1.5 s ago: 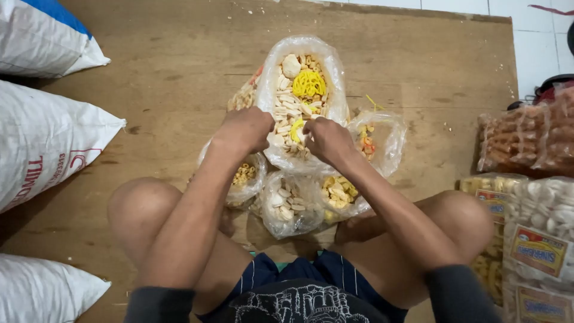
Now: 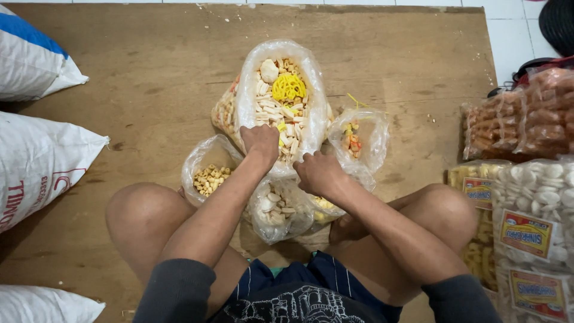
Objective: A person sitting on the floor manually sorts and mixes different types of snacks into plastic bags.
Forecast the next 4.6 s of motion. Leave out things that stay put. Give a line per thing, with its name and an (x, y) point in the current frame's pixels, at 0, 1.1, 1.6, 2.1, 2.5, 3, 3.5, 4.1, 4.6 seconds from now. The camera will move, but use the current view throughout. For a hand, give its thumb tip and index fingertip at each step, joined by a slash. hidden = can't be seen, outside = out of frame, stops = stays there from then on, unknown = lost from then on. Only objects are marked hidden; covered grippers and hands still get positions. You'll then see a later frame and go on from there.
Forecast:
large yellow lattice cracker: (288, 88) (288, 88) (288, 88) (288, 88) (288, 88) (288, 88) (301, 88) stops
left hand: (266, 144)/(268, 143) (250, 157)/(248, 152) (276, 126)/(280, 124) (273, 121)/(265, 107) (264, 123)/(250, 98) (263, 142)/(259, 130) (256, 141)/(247, 122) (270, 150)/(273, 133) (254, 146)/(258, 140)
right hand: (303, 185)/(302, 169) (285, 209)/(283, 198) (281, 168)/(279, 162) (265, 128)/(259, 112) (255, 127)/(253, 116) (267, 114)/(269, 105) (259, 118)/(252, 100) (303, 128)/(296, 125) (273, 125)/(266, 118)

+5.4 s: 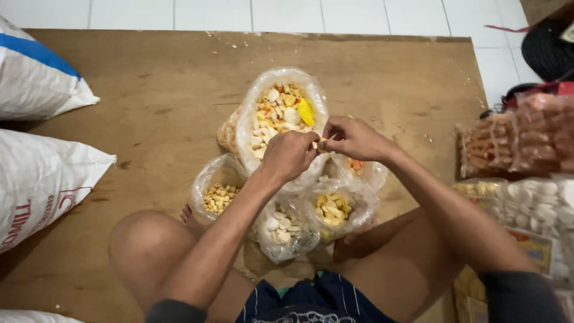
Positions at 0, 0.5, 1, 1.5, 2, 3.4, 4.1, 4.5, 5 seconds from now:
left hand: (314, 152)/(315, 145) (316, 176)/(316, 169) (269, 143)/(269, 143) (268, 154)/(269, 156) (269, 160)/(269, 162) (273, 160)/(274, 156) (296, 153)/(289, 144) (253, 141)/(256, 139) (269, 132)/(271, 127)
right hand: (325, 146)/(325, 138) (357, 204)/(352, 196) (334, 177)/(330, 167) (323, 180)/(321, 168) (318, 183)/(315, 172) (318, 172)/(315, 162) (334, 193)/(327, 182) (327, 191)/(323, 182) (301, 174)/(297, 162)

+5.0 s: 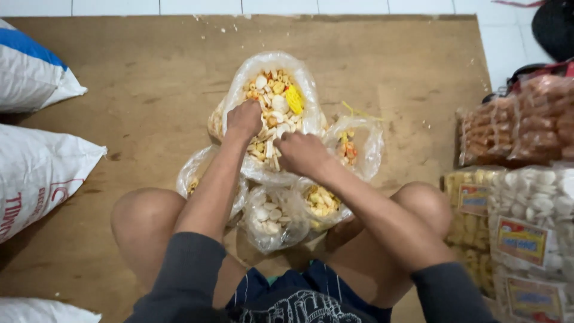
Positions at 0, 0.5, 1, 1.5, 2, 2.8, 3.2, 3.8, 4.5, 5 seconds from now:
left hand: (254, 118)/(257, 113) (247, 109)/(247, 109) (270, 131)/(272, 123) (255, 170)/(249, 169) (240, 170)/(242, 168) (254, 154)/(253, 152) (253, 154)/(253, 156) (260, 138)/(258, 126) (253, 157)/(257, 151) (239, 149)/(239, 148)
right hand: (285, 161)/(282, 149) (289, 157)/(287, 146) (292, 150)/(288, 131) (317, 179)/(318, 174) (290, 161)/(284, 153) (258, 160)/(265, 153) (257, 154)/(262, 146) (264, 126)/(258, 127) (291, 152)/(291, 143) (314, 139)/(324, 140)

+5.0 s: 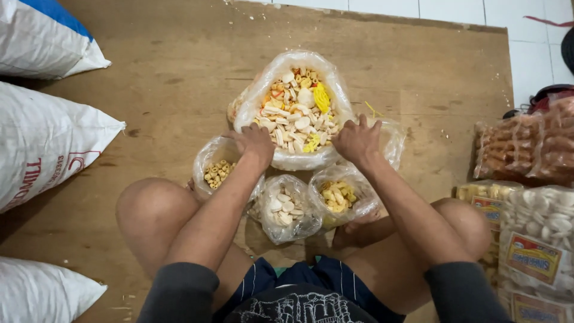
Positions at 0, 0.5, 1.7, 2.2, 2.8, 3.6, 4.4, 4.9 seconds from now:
left hand: (264, 139)/(262, 138) (269, 146)/(268, 144) (284, 174)/(284, 172) (283, 175)/(282, 173) (284, 176)/(284, 175) (284, 176)/(285, 175) (274, 138)/(275, 133) (301, 137)/(303, 133)
right hand: (337, 137)/(346, 138) (331, 141)/(334, 134) (307, 163)/(303, 164) (311, 129)/(300, 123) (307, 142)/(304, 144) (299, 141)/(303, 142) (298, 152)/(301, 140) (301, 141)/(305, 128)

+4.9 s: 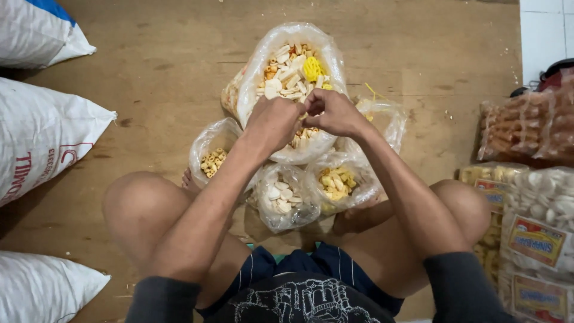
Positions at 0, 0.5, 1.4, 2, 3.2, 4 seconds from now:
small yellowish snack piece: (303, 117) (341, 169) hidden hidden hidden hidden
left hand: (298, 124)/(301, 119) (275, 122)/(279, 118) (287, 116)/(292, 113) (283, 111)/(284, 108) (281, 121)/(282, 117) (277, 130)/(275, 129)
right hand: (299, 128)/(302, 114) (342, 183)/(335, 172) (301, 131)/(302, 131) (305, 122)/(308, 123) (350, 184)/(347, 171) (319, 146)/(317, 140)

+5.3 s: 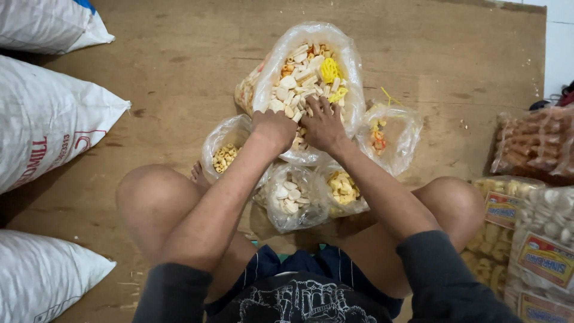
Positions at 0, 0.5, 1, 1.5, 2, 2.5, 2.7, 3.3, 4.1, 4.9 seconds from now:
left hand: (282, 136)/(283, 135) (294, 141)/(316, 125) (290, 137)/(309, 116) (296, 132)/(309, 118) (303, 115)/(299, 111) (297, 119)/(295, 121) (299, 117)/(295, 120) (292, 122)/(290, 119) (298, 122)/(295, 120) (292, 127)/(297, 114)
right hand: (305, 133)/(305, 126) (311, 132)/(315, 128) (357, 186)/(362, 178) (328, 144)/(322, 146) (309, 134)/(308, 133) (308, 132)/(307, 128) (305, 134)/(305, 128) (306, 131)/(305, 134) (307, 127)/(307, 129) (314, 129)/(311, 119)

